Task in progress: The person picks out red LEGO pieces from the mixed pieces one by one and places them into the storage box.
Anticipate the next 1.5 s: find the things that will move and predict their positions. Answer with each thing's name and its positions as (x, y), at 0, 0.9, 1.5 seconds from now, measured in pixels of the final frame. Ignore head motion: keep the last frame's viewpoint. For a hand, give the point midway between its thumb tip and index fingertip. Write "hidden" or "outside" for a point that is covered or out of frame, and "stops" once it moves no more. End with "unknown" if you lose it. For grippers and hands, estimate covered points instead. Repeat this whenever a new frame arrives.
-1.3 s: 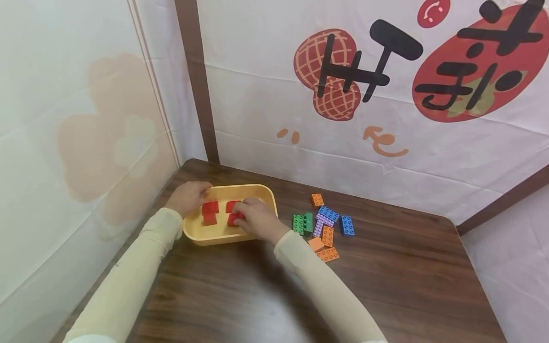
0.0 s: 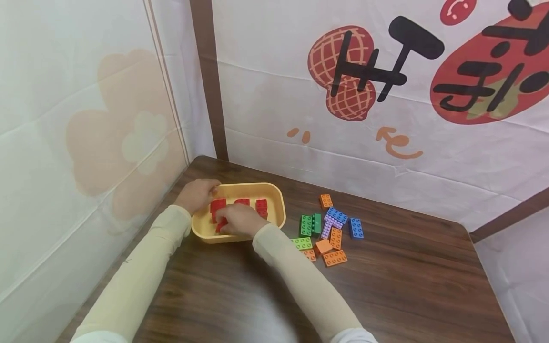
right hand: (208, 228) (209, 232) (237, 217)

